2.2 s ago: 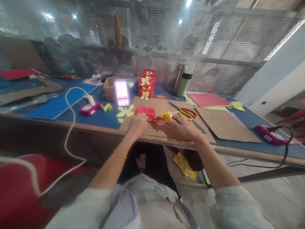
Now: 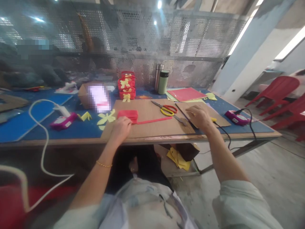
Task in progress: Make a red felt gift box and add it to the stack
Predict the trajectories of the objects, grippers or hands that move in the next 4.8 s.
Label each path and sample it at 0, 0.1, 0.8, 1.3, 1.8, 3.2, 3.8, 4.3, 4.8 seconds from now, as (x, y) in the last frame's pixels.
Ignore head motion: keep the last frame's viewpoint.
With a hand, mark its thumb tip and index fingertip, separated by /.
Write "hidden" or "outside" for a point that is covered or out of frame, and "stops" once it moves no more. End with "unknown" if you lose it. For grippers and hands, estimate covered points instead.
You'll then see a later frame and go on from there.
red felt strip: (154, 120) (154, 120) (156, 120) (156, 123) (159, 115) (167, 123) stops
right hand: (187, 112)/(184, 112) (176, 113)/(173, 116) (173, 117)/(171, 118) (168, 122)/(168, 122) (167, 119)/(164, 117) (141, 120)/(142, 123) stops

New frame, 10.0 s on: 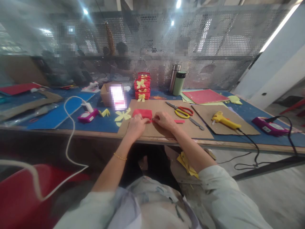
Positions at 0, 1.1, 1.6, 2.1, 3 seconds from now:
red felt strip: (179, 122) (179, 121) (179, 122) (179, 122) (152, 119)

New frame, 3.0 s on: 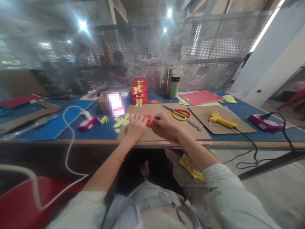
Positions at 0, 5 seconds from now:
red felt box: (145, 119) (146, 112)
red felt strip: (151, 123) (154, 116)
right hand: (152, 120)/(154, 124) (149, 114)/(145, 112)

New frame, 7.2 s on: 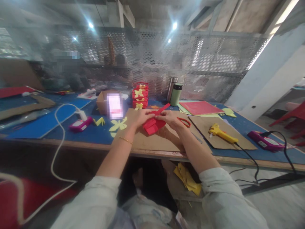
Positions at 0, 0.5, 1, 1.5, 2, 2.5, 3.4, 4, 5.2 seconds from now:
yellow hot glue gun: (220, 132) (220, 132) (220, 132) (220, 132) (218, 130) (217, 130) (175, 125) (173, 124) (171, 125)
red felt box: (154, 125) (152, 124) (151, 131) (150, 135) (148, 134) (149, 135) stops
red felt strip: (162, 109) (158, 110) (163, 120) (162, 129) stops
left hand: (155, 116)/(154, 115) (152, 116)/(151, 117) (152, 118)/(149, 118) (155, 129)/(150, 130) (152, 127)/(151, 128) (152, 128)/(151, 128) stops
right hand: (153, 117)/(155, 118) (197, 91)/(188, 101) (189, 110)/(189, 117) (186, 120)/(185, 125) (220, 133)/(218, 129) (218, 135)/(220, 135) (176, 129)/(172, 133) (173, 129)/(172, 134) (172, 128)/(173, 136)

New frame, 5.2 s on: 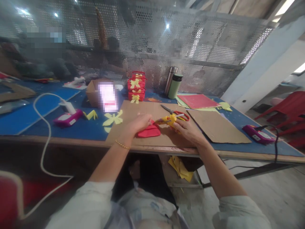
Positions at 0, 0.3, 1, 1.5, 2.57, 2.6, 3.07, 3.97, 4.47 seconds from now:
yellow hot glue gun: (172, 120) (171, 120) (174, 120) (174, 120) (207, 120) (208, 120) (221, 122) (229, 128) (229, 128)
right hand: (171, 123)/(171, 131) (171, 123)/(172, 131) (173, 122)/(171, 129) (174, 123)/(173, 129) (204, 122)/(198, 130) (205, 123)/(199, 131) (219, 125)/(218, 127) (200, 118)/(195, 118) (165, 122)/(165, 123)

